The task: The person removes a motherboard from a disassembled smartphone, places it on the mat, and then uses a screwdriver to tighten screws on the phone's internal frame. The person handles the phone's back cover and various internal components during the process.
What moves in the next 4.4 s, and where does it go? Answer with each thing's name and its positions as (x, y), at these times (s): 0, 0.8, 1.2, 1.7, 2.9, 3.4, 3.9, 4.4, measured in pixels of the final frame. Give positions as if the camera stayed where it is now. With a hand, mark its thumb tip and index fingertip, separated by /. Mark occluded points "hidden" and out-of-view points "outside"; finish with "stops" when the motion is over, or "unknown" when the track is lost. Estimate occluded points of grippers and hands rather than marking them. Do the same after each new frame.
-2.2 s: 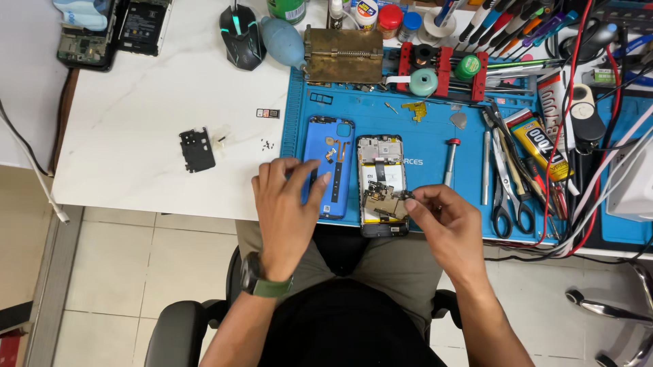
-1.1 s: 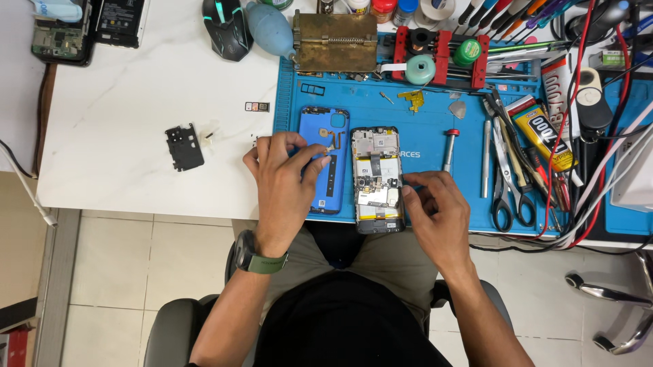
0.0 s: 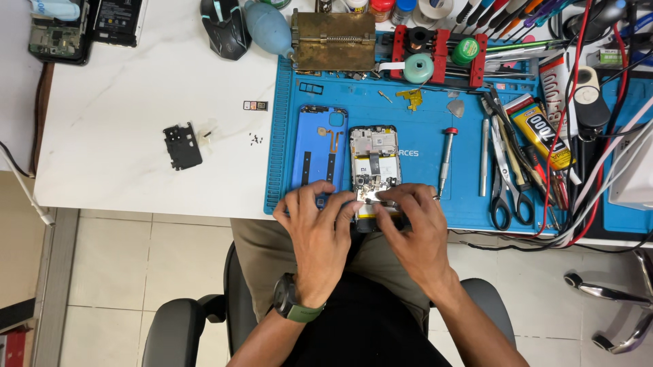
smartphone motherboard: (375, 193) (371, 191) (369, 188) (367, 187) (375, 186) (379, 194) (402, 212) (429, 240)
left hand: (356, 197)/(353, 193) (348, 188)/(348, 186) (356, 199)/(353, 195) (354, 198)/(352, 196) (352, 188)/(346, 197) (351, 190)/(346, 199) (362, 223)/(364, 217) (382, 253)/(384, 243)
right hand: (377, 203)/(379, 194) (372, 198)/(368, 190) (369, 192)/(368, 188) (372, 188)/(369, 183) (381, 198)/(395, 177) (391, 202)/(397, 180) (406, 222)/(410, 188) (407, 253)/(409, 233)

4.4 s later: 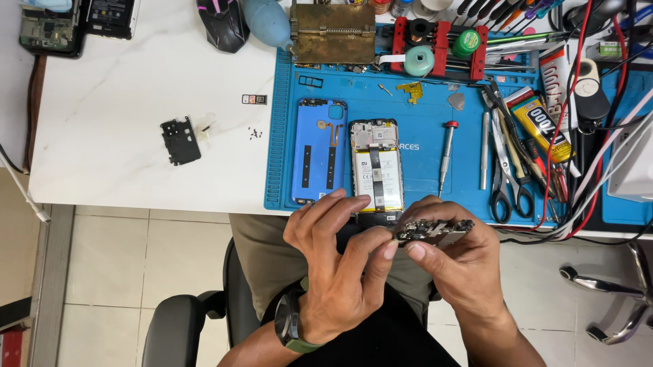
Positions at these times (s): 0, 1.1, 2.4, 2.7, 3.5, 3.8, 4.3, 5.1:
smartphone motherboard: (433, 232) (441, 239) (412, 268) (401, 271) (385, 214) (393, 203) (398, 212) (390, 222)
left hand: (386, 246)/(388, 237) (402, 257)/(400, 254) (375, 283)/(372, 284) (367, 291)/(366, 292) (355, 233)/(355, 232) (376, 223)/(363, 215) (376, 226)/(362, 221) (370, 243)/(357, 237)
right hand: (410, 246)/(412, 226) (417, 254)/(420, 234) (426, 267)/(429, 240) (413, 267)/(420, 241) (397, 211)/(403, 197) (411, 202)/(418, 189) (412, 215)/(429, 200) (392, 224)/(411, 205)

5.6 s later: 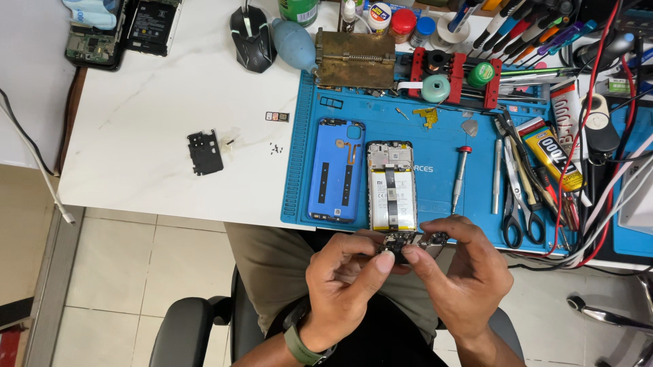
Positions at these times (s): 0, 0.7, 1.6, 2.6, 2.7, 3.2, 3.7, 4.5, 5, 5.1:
smartphone motherboard: (411, 243) (421, 256) (433, 259) (406, 217) (432, 194) (447, 177) (443, 178) (434, 180) (441, 177) (441, 177)
left hand: (385, 261)/(376, 255) (399, 273)/(391, 271) (411, 279)/(402, 278) (348, 224)/(354, 220) (312, 200)/(312, 202) (346, 203)/(334, 176) (353, 210)/(346, 187) (357, 238)/(347, 220) (356, 281)/(342, 282) (381, 347)/(374, 348)
right hand: (411, 246)/(434, 228) (416, 265)/(441, 238) (428, 265)/(432, 248) (436, 222)/(440, 209) (460, 202)/(468, 191) (476, 188)/(486, 181) (469, 189)/(479, 181) (460, 190)/(468, 183) (467, 188)/(476, 179) (467, 188)/(475, 180)

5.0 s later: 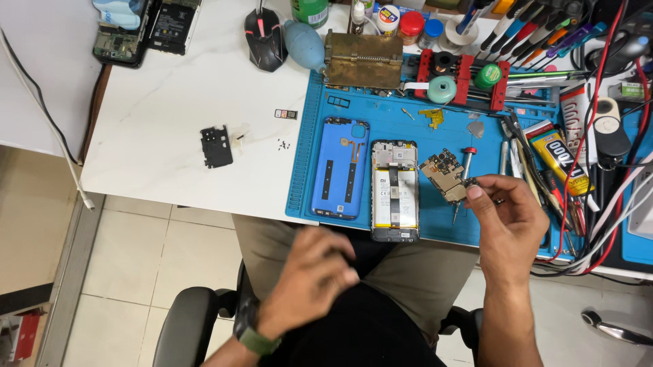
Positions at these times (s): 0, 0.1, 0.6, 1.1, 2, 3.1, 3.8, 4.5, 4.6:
left hand: (357, 274)/(343, 276) (380, 342)/(373, 343) (363, 220)/(354, 192) (384, 298)/(389, 263) (349, 222)/(355, 217) (352, 217)/(343, 203) (352, 205)/(345, 195) (331, 291)/(368, 277) (330, 283)/(357, 250)
right hand: (472, 188)/(480, 180) (471, 188)/(480, 180) (475, 192)/(484, 183) (480, 186)/(492, 181) (483, 191)/(495, 185) (481, 191)/(490, 184) (474, 189)/(484, 181) (481, 190)/(493, 184) (478, 191)/(489, 183)

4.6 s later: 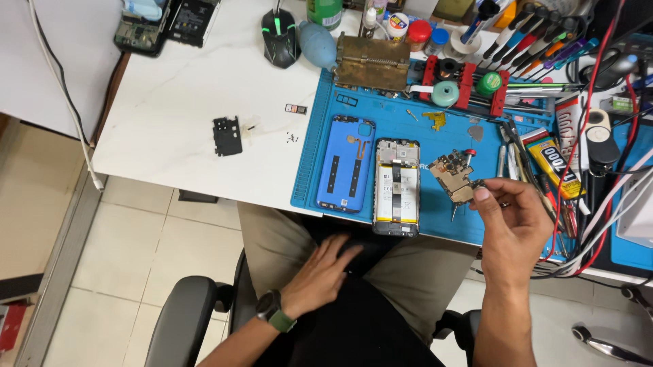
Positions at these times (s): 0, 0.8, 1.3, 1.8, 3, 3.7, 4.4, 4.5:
smartphone motherboard: (454, 176) (446, 168) (467, 166) (430, 180) (408, 192) (409, 192) (404, 196) (404, 197)
open phone frame with battery: (397, 187) (400, 178) (409, 178) (396, 226) (399, 220) (400, 228) (393, 232) (393, 233)
left hand: (331, 272)/(359, 242) (420, 209)/(403, 163) (422, 184)/(375, 117) (396, 219)/(406, 184) (396, 223)/(404, 185) (401, 226)/(407, 188) (404, 225)/(401, 199) (403, 226)/(398, 202)
right hand: (481, 184)/(490, 178) (471, 175)/(476, 169) (493, 174)/(500, 170) (469, 183)/(475, 173) (439, 192)/(456, 171) (440, 202)/(446, 175) (410, 223)/(417, 198) (404, 223)/(417, 199)

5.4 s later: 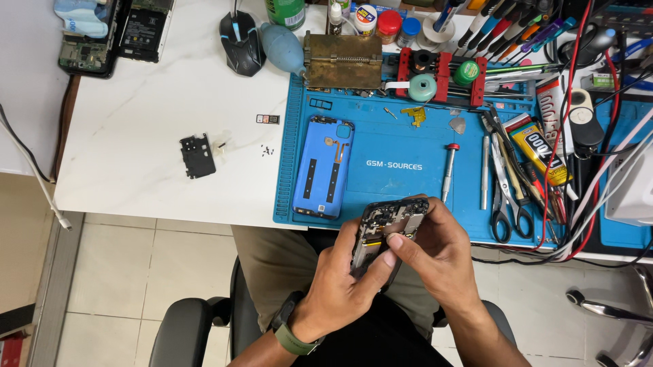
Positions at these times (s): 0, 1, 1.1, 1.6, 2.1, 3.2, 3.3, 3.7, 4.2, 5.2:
smartphone motherboard: (393, 219) (384, 221) (388, 224) (391, 231) (365, 220) (370, 232) (370, 233) (370, 237) (369, 245) (370, 255)
open phone frame with battery: (384, 247) (377, 253) (382, 255) (388, 258) (365, 259) (370, 262) (370, 262) (370, 264) (368, 262) (367, 268)
left hand: (389, 255)/(381, 225) (371, 240)/(371, 239) (374, 244)/(371, 248) (386, 251)/(375, 251) (355, 236)/(345, 255) (361, 252)/(351, 260) (361, 254)/(351, 263) (362, 258)/(353, 258) (393, 277)/(357, 234) (391, 269)/(356, 239)
right hand: (392, 236)/(399, 222) (404, 222)/(401, 207) (406, 222)/(407, 208) (406, 222)/(409, 220) (393, 250)/(392, 217) (399, 246)/(396, 230) (400, 246)/(397, 231) (400, 249)/(398, 233) (400, 249)/(397, 235) (398, 258)/(398, 242)

